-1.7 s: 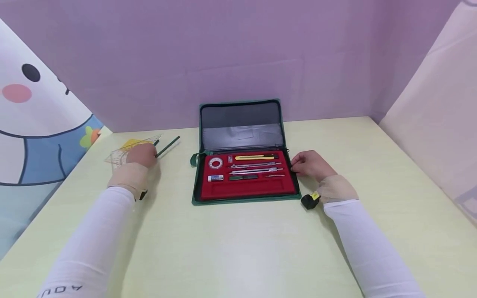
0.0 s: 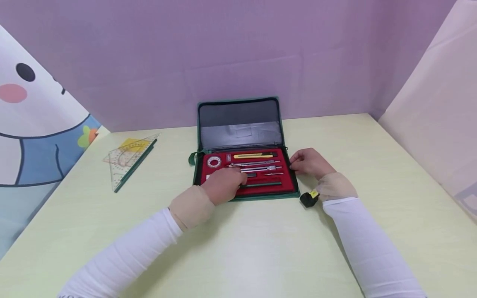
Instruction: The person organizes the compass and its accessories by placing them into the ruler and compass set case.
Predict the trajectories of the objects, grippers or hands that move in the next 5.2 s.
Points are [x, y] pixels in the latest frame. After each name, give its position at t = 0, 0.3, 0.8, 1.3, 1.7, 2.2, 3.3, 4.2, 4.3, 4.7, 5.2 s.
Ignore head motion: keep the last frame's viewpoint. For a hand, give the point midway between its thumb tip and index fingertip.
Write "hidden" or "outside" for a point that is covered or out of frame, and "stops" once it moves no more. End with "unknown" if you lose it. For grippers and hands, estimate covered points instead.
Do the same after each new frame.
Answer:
green pencil: [135, 169] [135, 169] [135, 169] [135, 169] [135, 169] [135, 169] [145, 160] [201, 161] [211, 164] [235, 178] [249, 184]
left hand: [241, 191] [241, 192] [241, 193] [226, 179] [175, 158] [134, 165] [139, 165] [187, 168] [196, 171] [221, 183] [238, 187]

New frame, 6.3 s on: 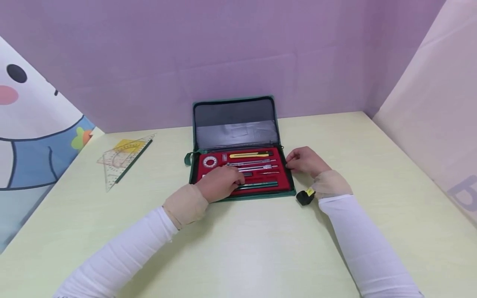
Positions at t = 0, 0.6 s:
left hand: [241, 188] [213, 171]

